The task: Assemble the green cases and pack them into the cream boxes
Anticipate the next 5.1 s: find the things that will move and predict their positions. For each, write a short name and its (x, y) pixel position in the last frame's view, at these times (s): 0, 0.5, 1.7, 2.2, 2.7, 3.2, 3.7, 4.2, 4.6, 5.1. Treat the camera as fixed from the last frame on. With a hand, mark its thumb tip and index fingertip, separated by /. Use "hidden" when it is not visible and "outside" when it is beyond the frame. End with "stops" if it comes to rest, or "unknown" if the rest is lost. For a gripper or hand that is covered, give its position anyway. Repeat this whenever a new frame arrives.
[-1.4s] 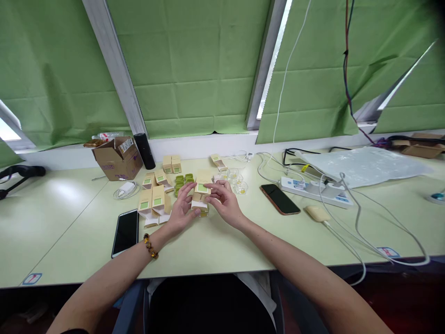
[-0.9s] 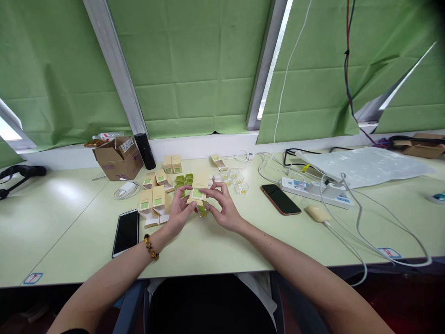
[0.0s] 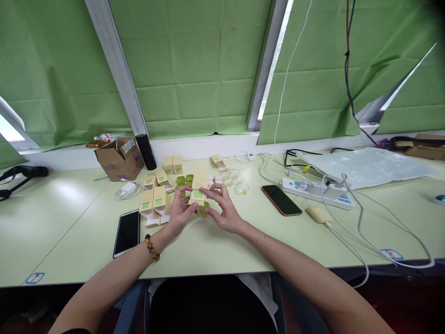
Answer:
cream cardboard box: (198, 194) (200, 193) (200, 190) (196, 186) (185, 184) (187, 188) (193, 196) (192, 199) (194, 200) (197, 201)
assembled clear case with green lid: (203, 212) (203, 212) (203, 212) (203, 212) (203, 208) (209, 204) (209, 203) (209, 203) (222, 187) (231, 189)
left hand: (198, 203)/(191, 191) (200, 203)/(192, 193) (200, 205)/(196, 192) (201, 204)/(187, 184) (187, 191)/(181, 179) (185, 195)/(189, 182) (196, 198)/(190, 189) (194, 206)/(189, 192) (197, 207)/(191, 192) (199, 208)/(192, 192)
right hand: (205, 207)/(201, 189) (204, 207)/(200, 189) (206, 202)/(201, 191) (204, 213)/(195, 198) (204, 211)/(203, 189) (208, 210)/(206, 197) (211, 210)/(207, 195) (203, 211)/(207, 192) (227, 187)/(217, 176) (238, 186)/(219, 175)

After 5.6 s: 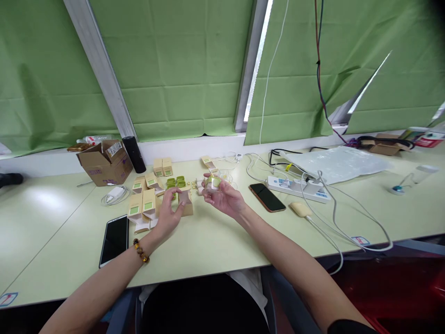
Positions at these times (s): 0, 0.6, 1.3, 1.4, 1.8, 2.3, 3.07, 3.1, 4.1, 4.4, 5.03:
cream cardboard box: (186, 205) (188, 209) (188, 209) (188, 209) (188, 209) (188, 209) (189, 214) stops
assembled clear case with green lid: (212, 184) (210, 183) (197, 192) (193, 194) (194, 198) (192, 205) (191, 208) (191, 207) (191, 207) (191, 207) hidden
left hand: (186, 202)/(182, 193) (185, 199)/(185, 196) (187, 201)/(190, 192) (187, 202)/(193, 194) (184, 206)/(190, 190) (183, 206)/(189, 190) (183, 206)/(189, 190) (183, 206)/(189, 190) (188, 204)/(183, 196) (187, 203)/(184, 197) (185, 205)/(186, 201)
right hand: (220, 182)/(207, 176) (216, 172)/(209, 182) (198, 202)/(197, 185) (195, 204)/(194, 187) (197, 205)/(192, 192) (194, 209)/(191, 202) (194, 202)/(191, 202) (195, 200)/(192, 200) (196, 200)/(197, 192) (201, 195)/(201, 196) (197, 208)/(190, 211)

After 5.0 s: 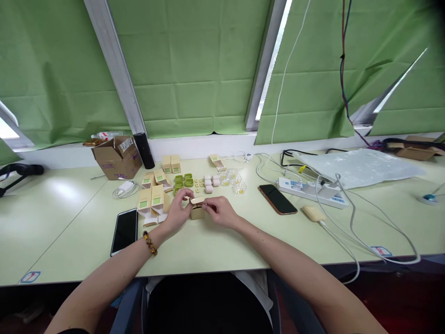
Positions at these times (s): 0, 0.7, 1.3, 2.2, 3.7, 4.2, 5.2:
left hand: (192, 202)/(193, 198) (189, 203)/(192, 201) (194, 202)/(193, 199) (186, 199)/(187, 193) (192, 202)/(190, 190) (197, 201)/(201, 190) (196, 167)/(194, 160)
right hand: (204, 206)/(197, 208) (204, 204)/(202, 201) (207, 207)/(203, 208) (206, 208)/(209, 201) (211, 203)/(215, 204) stops

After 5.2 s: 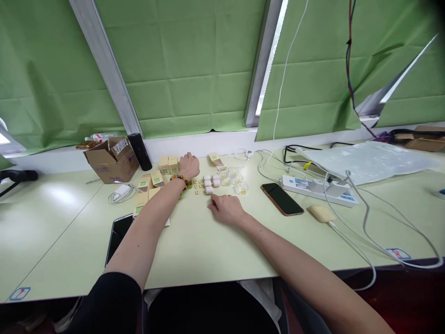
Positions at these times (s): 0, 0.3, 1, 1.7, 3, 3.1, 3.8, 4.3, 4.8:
green case lid: hidden hidden hidden (177, 194) (197, 198) (200, 201) (185, 189) (175, 196) (183, 191)

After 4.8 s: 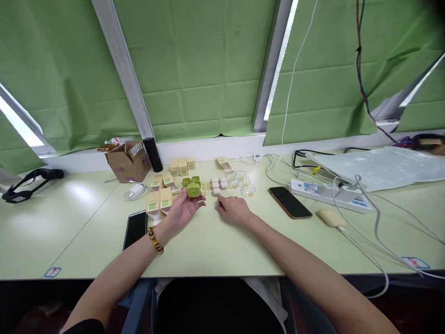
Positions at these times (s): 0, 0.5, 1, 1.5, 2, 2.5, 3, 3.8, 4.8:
green case lid: (193, 190) (193, 188) (196, 191) (196, 192) (198, 195) (197, 195) (201, 197) (206, 201) (207, 204)
small yellow pull ring: hidden hidden hidden (213, 188) (219, 188) (215, 191) (215, 194) (209, 199) (210, 199)
left hand: (190, 187)/(196, 190) (196, 192)/(191, 182) (198, 197)/(196, 185) (199, 197)/(196, 185) (201, 198)/(198, 186) (198, 196)/(198, 187) (204, 203)/(202, 187) (203, 203)/(206, 192) (208, 208)/(208, 197)
right hand: (219, 206)/(221, 207) (216, 200)/(214, 200) (208, 192)/(205, 194) (217, 186)/(220, 188) (220, 187)/(223, 185) (215, 193)/(218, 188) (214, 196)/(218, 190) (213, 201)/(208, 200) (212, 202)/(208, 207)

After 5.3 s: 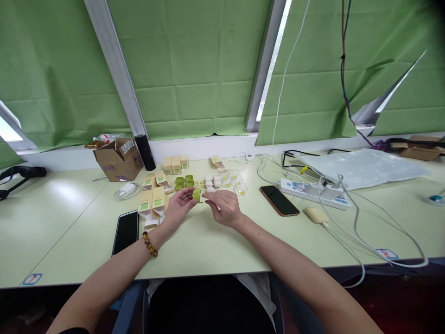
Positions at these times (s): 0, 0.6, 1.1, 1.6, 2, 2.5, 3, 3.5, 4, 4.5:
small yellow pull ring: (204, 198) (198, 195) (195, 199) (194, 198) (194, 198) (196, 195) (197, 198) (197, 197) hidden hidden
left hand: (198, 200)/(195, 189) (197, 201)/(193, 192) (194, 200)/(193, 201) (193, 197)/(191, 201) (191, 196)/(190, 200) (191, 197)/(188, 190) (200, 205)/(197, 192) stops

